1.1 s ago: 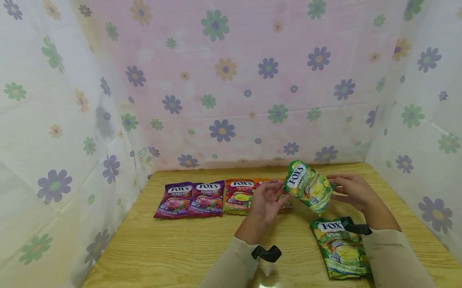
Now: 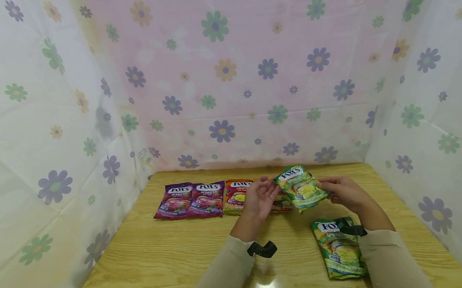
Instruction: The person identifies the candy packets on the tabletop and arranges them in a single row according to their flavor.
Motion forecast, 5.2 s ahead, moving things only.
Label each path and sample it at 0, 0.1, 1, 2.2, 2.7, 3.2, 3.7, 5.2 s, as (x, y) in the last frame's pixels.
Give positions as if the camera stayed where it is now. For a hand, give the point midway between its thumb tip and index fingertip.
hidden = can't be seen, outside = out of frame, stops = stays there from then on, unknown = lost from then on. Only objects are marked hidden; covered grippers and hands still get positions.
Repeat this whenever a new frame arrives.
green Fox's candy packet: (301, 187) (301, 188) (297, 184) (306, 181) (307, 186) (308, 191) stops
left hand: (263, 178) (264, 179) (271, 180) (275, 184) (277, 184) (279, 186) (281, 186) (286, 186)
right hand: (313, 182) (312, 182) (307, 179) (316, 178) (316, 182) (316, 188) stops

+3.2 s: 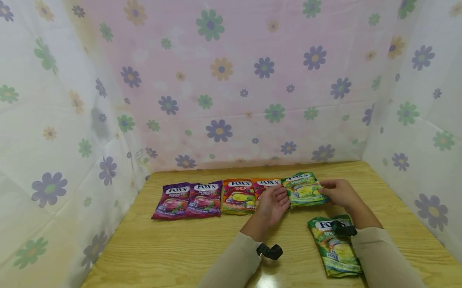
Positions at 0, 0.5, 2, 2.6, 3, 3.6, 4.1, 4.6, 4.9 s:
left hand: (277, 185) (279, 185) (283, 185) (296, 192) (299, 203) (305, 220) (314, 245) stops
right hand: (314, 187) (314, 189) (316, 188) (329, 193) (341, 199) (350, 218) (350, 233) stops

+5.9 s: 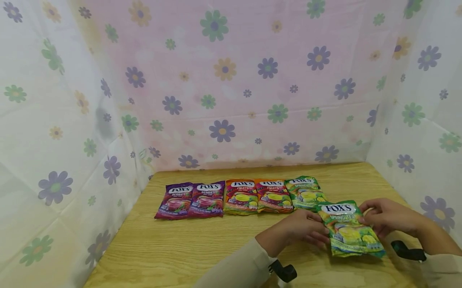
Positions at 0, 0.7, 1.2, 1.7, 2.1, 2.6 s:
green Fox's candy packet: (349, 229) (348, 213) (348, 200) (344, 190) stops
left hand: (322, 225) (324, 210) (324, 199) (324, 192) (324, 188) (322, 181)
right hand: (353, 214) (354, 199) (353, 187) (350, 181) (348, 177) (348, 176)

